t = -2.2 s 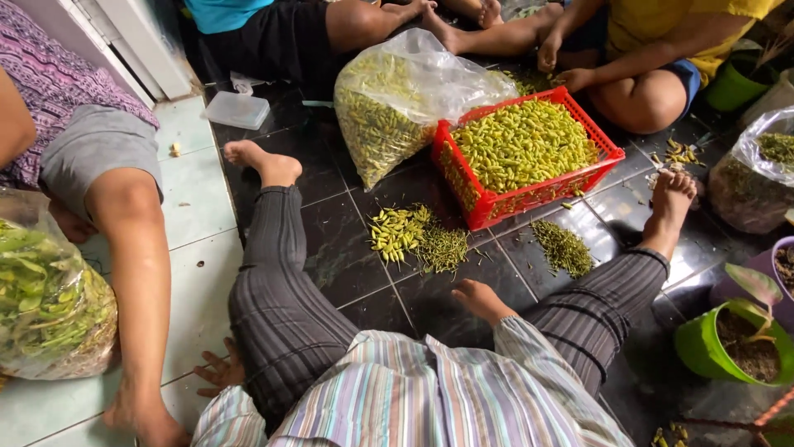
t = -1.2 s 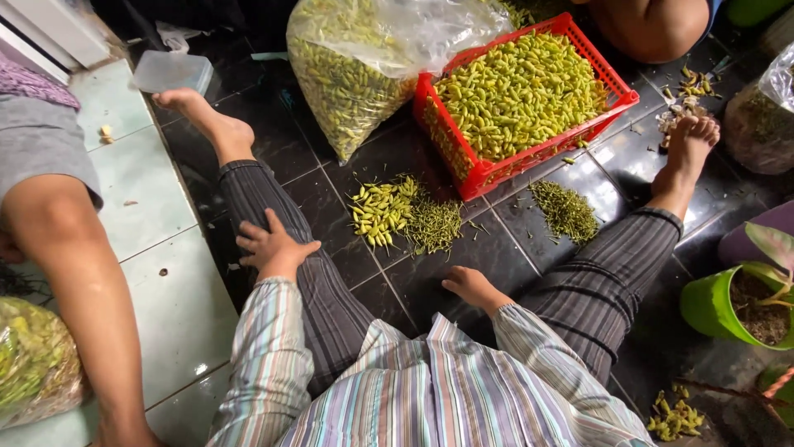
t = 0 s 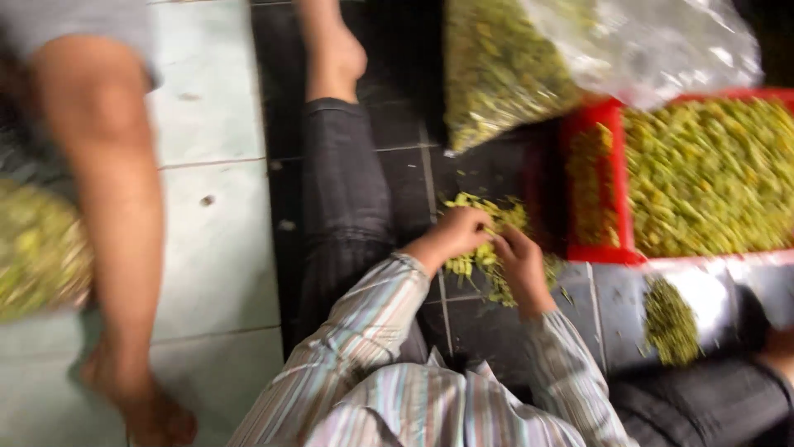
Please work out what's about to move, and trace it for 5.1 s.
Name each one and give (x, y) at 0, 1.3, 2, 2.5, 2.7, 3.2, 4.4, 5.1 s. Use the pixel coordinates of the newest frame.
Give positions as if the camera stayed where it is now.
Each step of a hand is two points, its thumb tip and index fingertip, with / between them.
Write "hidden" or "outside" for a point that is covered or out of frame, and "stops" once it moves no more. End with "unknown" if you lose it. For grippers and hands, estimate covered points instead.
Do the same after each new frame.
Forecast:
handful of green chili peppers: hidden hidden hidden (471, 234) (463, 229) (474, 251) hidden hidden
left hand: (489, 239)/(492, 228) (462, 193)/(464, 198) (489, 255)/(483, 260) (480, 222)/(483, 226) (475, 214)/(478, 221) (492, 241)/(491, 241) (488, 226)/(488, 233) (494, 246)/(493, 244)
right hand: (496, 237)/(495, 240) (482, 209)/(486, 202) (498, 258)/(502, 267) (506, 220)/(513, 217) (504, 215)/(506, 213) (502, 233)/(505, 233) (507, 232)/(508, 225) (505, 243)/(506, 248)

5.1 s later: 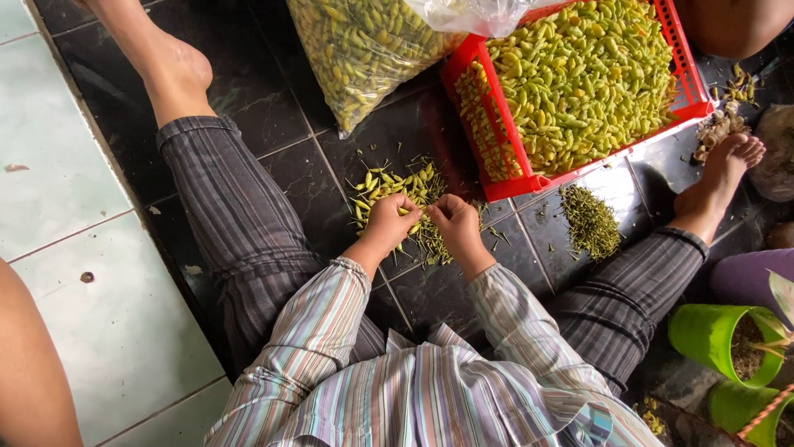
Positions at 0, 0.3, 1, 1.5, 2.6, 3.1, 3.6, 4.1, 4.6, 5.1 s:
handful of green chili peppers: hidden hidden hidden hidden (391, 200) (370, 191) (405, 220) (392, 208) (378, 196) (379, 195)
left hand: (420, 213)/(419, 212) (414, 201)/(414, 202) (402, 190)/(399, 191) (415, 199)/(411, 201) (391, 182)/(392, 185) (365, 171)/(367, 173) (414, 187)/(414, 193) (415, 193)/(413, 201) (378, 179)/(383, 181) (419, 193)/(418, 198)
right hand: (429, 207)/(432, 212) (430, 209)/(436, 198) (422, 194)/(421, 186) (422, 202)/(425, 200) (426, 173)/(429, 169) (423, 180)/(422, 175) (415, 198)/(420, 193) (428, 193)/(433, 198) (415, 189)/(423, 186) (418, 194)/(418, 194)

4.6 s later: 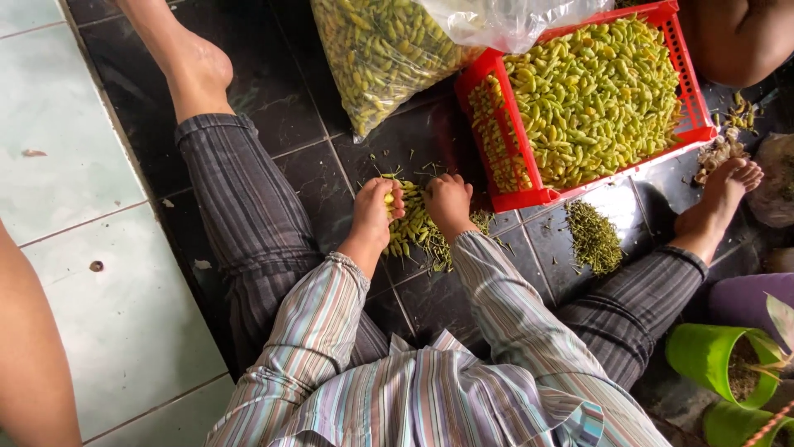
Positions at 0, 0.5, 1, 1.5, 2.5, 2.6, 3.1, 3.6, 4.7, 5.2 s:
handful of green chili peppers: (388, 199) (390, 198) (391, 197) (392, 197) (388, 193) (388, 192) (382, 217) (376, 242) (405, 244) (398, 234)
left hand: (390, 182)/(395, 184) (429, 198)/(428, 203) (431, 210)/(428, 214) (398, 174)/(402, 184) (394, 183)/(393, 180) (406, 190)/(402, 189) (413, 212)/(409, 215) (382, 221)/(379, 219) (415, 227)/(418, 233) (407, 218)/(409, 213)
right hand: (423, 194)/(431, 192) (430, 198)/(430, 198) (437, 198)/(443, 204) (435, 206)/(441, 200) (424, 190)/(422, 187) (426, 197)/(424, 194) (427, 214)/(429, 216) (417, 223)/(417, 216) (428, 207)/(426, 192) (430, 202)/(434, 196)

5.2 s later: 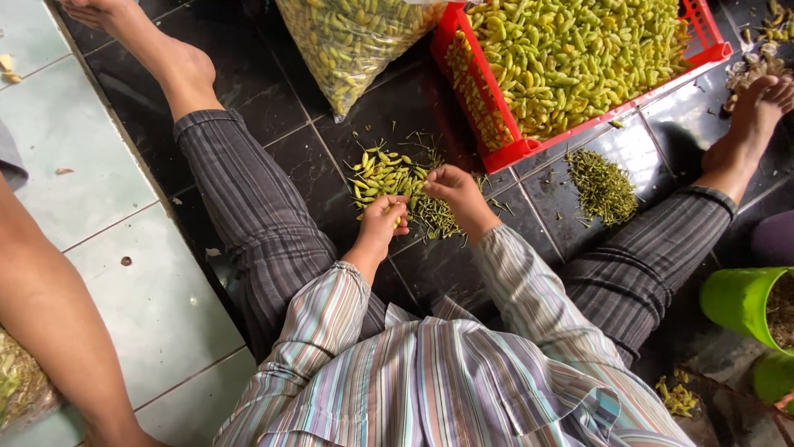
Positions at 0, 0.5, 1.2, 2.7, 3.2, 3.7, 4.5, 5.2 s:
handful of green chili peppers: (397, 220) (401, 228) (360, 206) (396, 222) (404, 216) (390, 214) (402, 227) (400, 225)
left hand: (404, 204)/(406, 199) (416, 209)/(414, 211) (350, 186)/(362, 184) (400, 207)/(403, 205) (420, 216)/(418, 210) (393, 195)/(393, 197) (410, 201)/(409, 209) (408, 202)/(406, 207)
right hand: (422, 185)/(426, 178) (422, 197)/(420, 204) (391, 165)/(393, 161) (440, 178)/(443, 174) (420, 207)/(422, 211) (431, 207)/(433, 197) (413, 213)/(412, 206) (417, 208)/(423, 210)

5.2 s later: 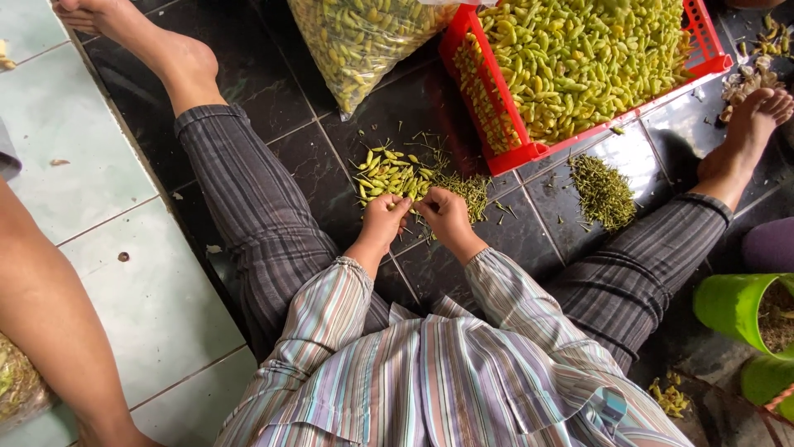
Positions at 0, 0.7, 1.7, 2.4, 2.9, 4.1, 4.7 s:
left hand: (409, 199)/(407, 203) (403, 193)/(399, 197) (396, 190)/(393, 192) (412, 196)/(412, 201) (420, 208)/(421, 210) (400, 190)/(409, 198) (417, 197)/(417, 199)
right hand: (418, 204)/(424, 207) (418, 205)/(421, 200) (433, 193)/(434, 183) (413, 201)/(413, 197) (421, 208)/(425, 207) (435, 184)/(437, 178) (426, 198)/(426, 194)

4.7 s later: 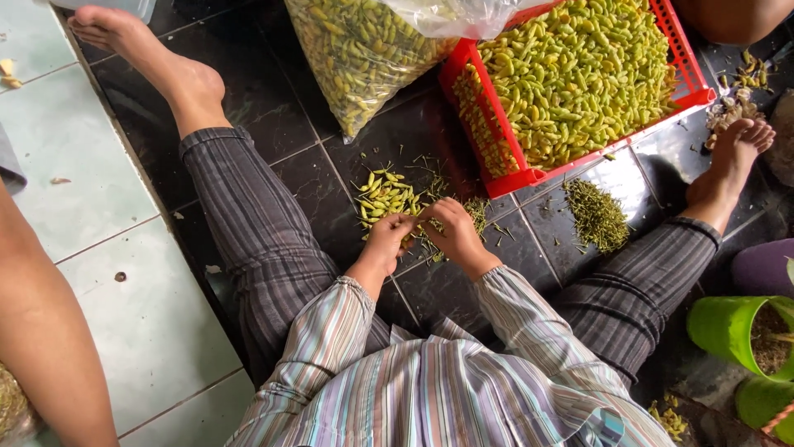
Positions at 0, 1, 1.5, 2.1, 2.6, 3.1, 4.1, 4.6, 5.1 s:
handful of green chili peppers: (404, 241) (396, 231) (397, 235) (391, 232) (391, 230) (389, 224) (399, 237) (404, 236) (387, 251)
left hand: (412, 217)/(412, 219) (396, 216)/(399, 212) (403, 211)/(399, 213) (392, 208)/(389, 212) (392, 211)/(394, 210) (408, 215)/(405, 217) (409, 214)/(406, 213) (411, 224)/(409, 225) (390, 237)/(392, 240)
right hand: (422, 220)/(422, 216) (431, 207)/(432, 206) (413, 216)/(414, 215) (426, 212)/(431, 207) (418, 202)/(424, 199) (418, 218)/(421, 218) (419, 204)/(418, 205) (443, 213)/(445, 185) (423, 315)/(415, 291)

